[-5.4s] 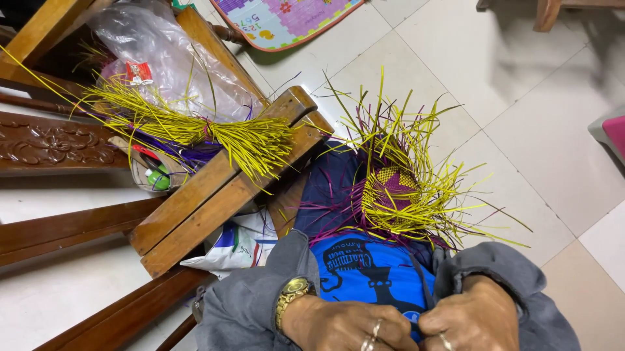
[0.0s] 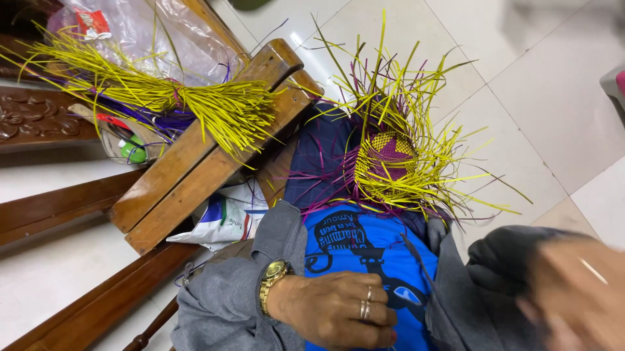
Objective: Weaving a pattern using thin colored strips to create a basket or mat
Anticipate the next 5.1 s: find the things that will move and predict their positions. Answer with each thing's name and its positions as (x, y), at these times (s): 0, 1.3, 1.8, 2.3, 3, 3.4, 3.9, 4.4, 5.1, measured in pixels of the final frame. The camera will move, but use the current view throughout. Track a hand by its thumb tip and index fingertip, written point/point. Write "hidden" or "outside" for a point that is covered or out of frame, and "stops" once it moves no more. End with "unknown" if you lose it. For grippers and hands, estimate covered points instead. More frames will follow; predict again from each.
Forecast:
left hand: (382, 337)/(391, 336) (368, 335)/(373, 326) (362, 315)/(348, 310) (364, 316)/(361, 314) (353, 314)/(357, 315) (339, 321)/(349, 308) (355, 156)/(353, 160) (362, 143)/(364, 147) (360, 153)/(359, 153)
right hand: (526, 305)/(551, 322) (385, 260)/(385, 259) (416, 332)/(381, 338) (409, 348)/(388, 338) (385, 341)/(389, 332) (390, 338)/(387, 331) (405, 141)/(406, 132) (362, 174)/(366, 164) (371, 152)/(369, 142)

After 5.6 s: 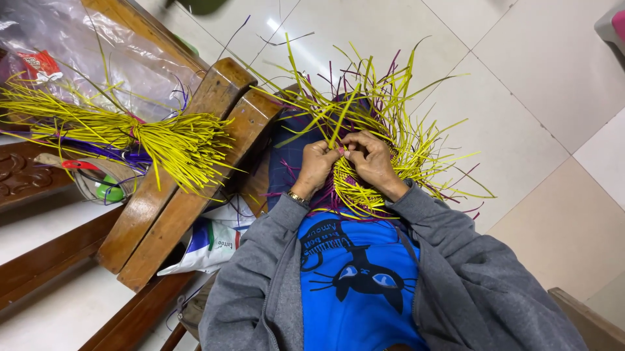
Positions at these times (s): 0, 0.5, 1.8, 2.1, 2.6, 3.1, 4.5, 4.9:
left hand: (342, 151)/(340, 154) (333, 144)/(335, 147) (338, 154)/(338, 154) (338, 152)/(342, 153) (340, 151)/(343, 153) (339, 156)/(339, 158) (334, 158)/(341, 162) (331, 161)/(341, 160)
right hand: (347, 152)/(342, 143) (348, 150)/(342, 144) (342, 154)/(342, 150) (350, 162)/(342, 159) (357, 159)/(355, 164) (379, 128)/(367, 135) (341, 152)/(335, 142) (338, 156)/(333, 155)

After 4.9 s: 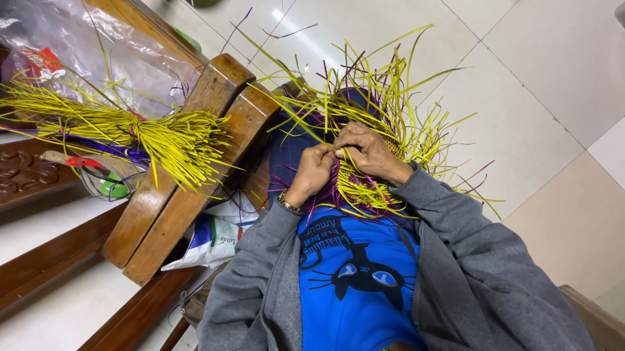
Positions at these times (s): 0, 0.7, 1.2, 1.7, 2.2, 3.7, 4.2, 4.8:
left hand: (331, 155)/(341, 154) (337, 153)/(341, 151) (333, 149)/(340, 151) (334, 148)/(342, 147) (321, 114)/(320, 118) (335, 142)/(335, 147) (332, 139)/(335, 143) (341, 148)/(343, 146)
right hand: (337, 150)/(332, 149) (345, 147)/(338, 141) (348, 152)/(342, 155) (343, 162)/(351, 159) (346, 187)/(354, 173) (345, 186)/(351, 141) stops

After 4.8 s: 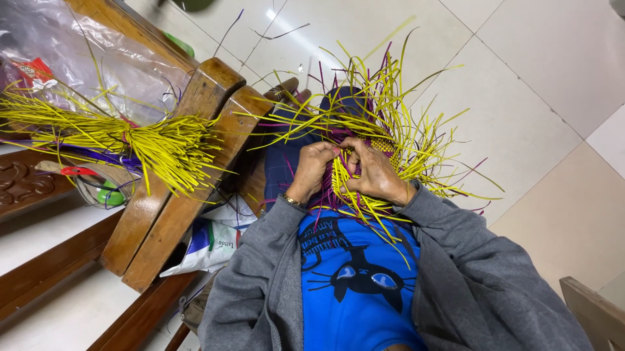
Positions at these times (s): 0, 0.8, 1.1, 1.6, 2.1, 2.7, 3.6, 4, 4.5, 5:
right hand: (340, 188)/(344, 145) (338, 187)/(342, 148) (349, 154)/(344, 143) (337, 151)/(336, 144) (339, 176)/(337, 175) (361, 142)/(356, 149) (346, 148)/(340, 151) (336, 150)/(332, 148) (338, 193)/(339, 195) (345, 172)/(347, 176)

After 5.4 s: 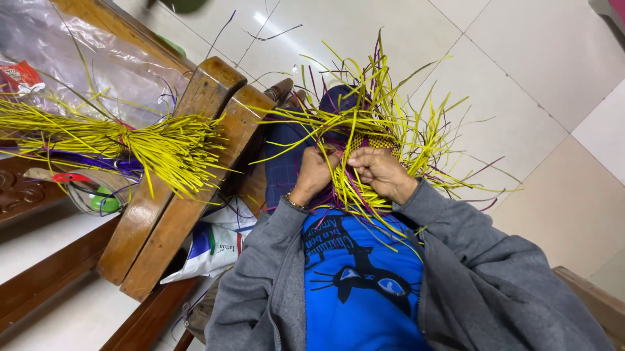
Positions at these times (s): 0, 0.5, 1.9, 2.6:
right hand: (350, 161)/(350, 159) (370, 136)/(358, 131) (342, 151)/(341, 150) (350, 150)/(347, 148)

